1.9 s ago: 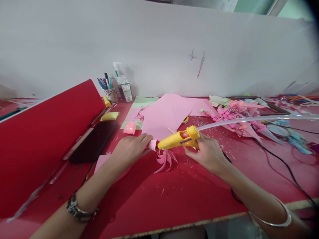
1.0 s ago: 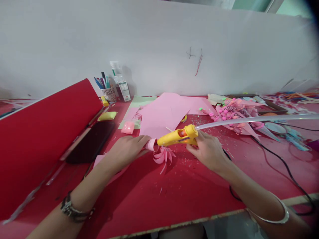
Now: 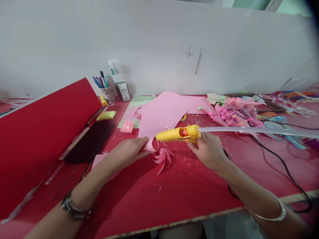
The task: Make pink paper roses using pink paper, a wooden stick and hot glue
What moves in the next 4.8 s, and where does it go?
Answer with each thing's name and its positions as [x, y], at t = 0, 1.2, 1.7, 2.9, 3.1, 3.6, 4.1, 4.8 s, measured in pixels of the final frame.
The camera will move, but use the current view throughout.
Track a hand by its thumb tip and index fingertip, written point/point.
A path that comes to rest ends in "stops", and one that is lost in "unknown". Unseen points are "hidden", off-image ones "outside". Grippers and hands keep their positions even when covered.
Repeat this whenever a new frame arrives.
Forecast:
left hand: [150, 151]/[145, 151] [153, 147]/[143, 149] [148, 145]/[143, 144] [147, 145]/[144, 142] [147, 145]/[144, 142] [149, 146]/[141, 147] [151, 148]/[143, 150] [147, 149]/[149, 143]
right hand: [190, 139]/[188, 134] [182, 140]/[185, 131] [185, 141]/[185, 137] [190, 141]/[186, 134] [190, 140]/[186, 133] [191, 138]/[190, 133] [184, 139]/[187, 131] [187, 144]/[182, 134]

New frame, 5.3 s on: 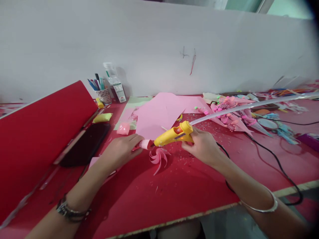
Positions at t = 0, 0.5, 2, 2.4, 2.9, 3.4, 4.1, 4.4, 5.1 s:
yellow hot glue gun: [176, 134] [194, 115] [196, 125] stops
pink paper cone: [146, 144] [143, 140] [142, 136] [139, 133] [140, 134] [142, 136] [150, 143] [156, 148] [155, 148]
curled pink paper petals: [159, 157] [159, 157] [159, 157] [159, 157] [161, 159] [169, 137] [173, 130] [171, 134] [166, 139]
left hand: [139, 148]/[140, 144] [138, 144]/[135, 145] [140, 142]/[136, 143] [138, 139]/[133, 141] [138, 140]/[134, 142] [143, 142]/[139, 146] [153, 150]/[150, 155] [157, 154]/[154, 159] [159, 155]/[156, 159]
right hand: [185, 140]/[180, 130] [195, 126]/[200, 117] [189, 167]/[183, 152] [151, 170]/[148, 147] [155, 166]/[153, 162] [167, 142]/[165, 143] [172, 129]/[166, 125] [171, 130]/[165, 128] [165, 138]/[162, 137]

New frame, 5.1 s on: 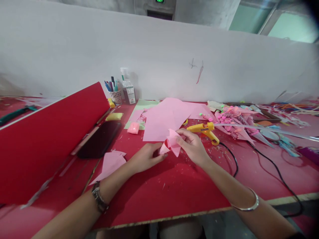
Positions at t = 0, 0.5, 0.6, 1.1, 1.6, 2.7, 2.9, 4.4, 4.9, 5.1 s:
curled pink paper petals: [173, 141] [174, 145] [174, 146] [175, 146] [175, 147] [177, 147] [176, 148] [177, 136] [179, 134] [179, 134]
right hand: [175, 138]/[172, 137] [175, 141]/[169, 139] [175, 141]/[170, 139] [175, 143]/[169, 140] [174, 148]/[168, 144] [174, 148]/[169, 145] [174, 150]/[171, 149] [181, 134]/[178, 132] [184, 132]/[179, 127] [184, 132]/[179, 126]

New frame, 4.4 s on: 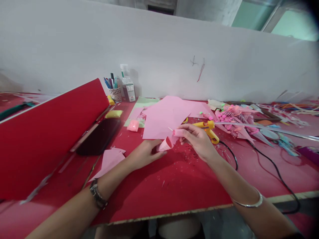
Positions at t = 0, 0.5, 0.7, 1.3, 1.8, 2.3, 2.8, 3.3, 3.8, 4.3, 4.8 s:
pink paper cone: [165, 145] [165, 145] [164, 144] [157, 140] [155, 149] stops
curled pink paper petals: [176, 133] [179, 132] [178, 132] [175, 133] [173, 135] [165, 142] [165, 142] [165, 141] [164, 142] [166, 144] [167, 144]
left hand: [166, 151]/[162, 153] [167, 152]/[162, 154] [166, 151]/[160, 153] [159, 146]/[152, 148] [161, 151]/[160, 133] [161, 144]/[163, 136] [158, 143]/[159, 143] [156, 145]/[158, 147] [158, 146]/[160, 150] [162, 142]/[162, 147] [165, 142]/[165, 147]
right hand: [181, 132]/[177, 130] [184, 130]/[179, 125] [184, 130]/[179, 124] [181, 131]/[180, 131] [182, 133]/[181, 131] [174, 138]/[172, 139] [173, 139]/[169, 138] [171, 146]/[169, 147] [171, 144]/[170, 141] [165, 154]/[163, 139] [165, 152]/[164, 141]

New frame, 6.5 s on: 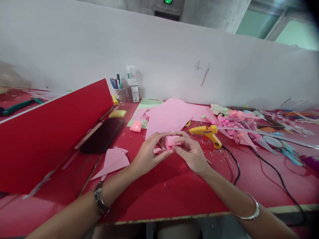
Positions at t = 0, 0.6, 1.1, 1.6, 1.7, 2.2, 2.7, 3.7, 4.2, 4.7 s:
pink paper cone: [159, 151] [159, 151] [159, 151] [159, 151] [159, 151] [159, 151] [159, 151] [159, 151] [167, 157] [174, 159]
curled pink paper petals: [172, 141] [173, 143] [171, 143] [171, 145] [171, 145] [172, 146] [172, 146] [184, 139] [179, 140] [179, 141]
left hand: [172, 150]/[172, 136] [170, 148]/[171, 139] [169, 145]/[169, 138] [170, 147]/[171, 143] [170, 147]/[171, 143] [169, 147]/[170, 145] [169, 145]/[170, 145] [166, 161]/[169, 142] [159, 153]/[162, 152] [170, 160]/[174, 155]
right hand: [174, 147]/[172, 146] [175, 145]/[172, 142] [173, 149]/[169, 140] [173, 151]/[168, 143] [173, 151]/[168, 144] [172, 152]/[168, 145] [172, 153]/[168, 145] [189, 143]/[188, 137] [184, 143]/[183, 137] [182, 144]/[182, 138]

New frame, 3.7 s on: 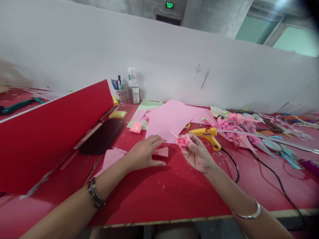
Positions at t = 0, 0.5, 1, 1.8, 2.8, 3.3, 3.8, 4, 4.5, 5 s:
pink paper cone: [161, 152] [167, 159] [174, 161] [169, 146] [166, 148] [165, 152] stops
curled pink paper petals: [183, 141] [179, 142] [179, 143] [181, 142] [176, 146] [177, 146] [176, 146] [175, 147] [175, 149] [176, 150]
left hand: [165, 163]/[169, 144] [158, 155]/[161, 154] [170, 162]/[173, 157] [166, 153]/[169, 143] [169, 149]/[168, 156] [172, 157]/[170, 151] [171, 158]/[167, 148] [171, 157]/[167, 149] [171, 159]/[166, 149] [171, 160]/[167, 149]
right hand: [188, 145]/[188, 139] [184, 145]/[183, 139] [182, 146]/[182, 140] [182, 145]/[183, 138] [175, 151]/[174, 147] [176, 151]/[174, 149] [175, 153]/[172, 151] [175, 154]/[172, 152] [175, 154]/[171, 155] [174, 156]/[171, 151]

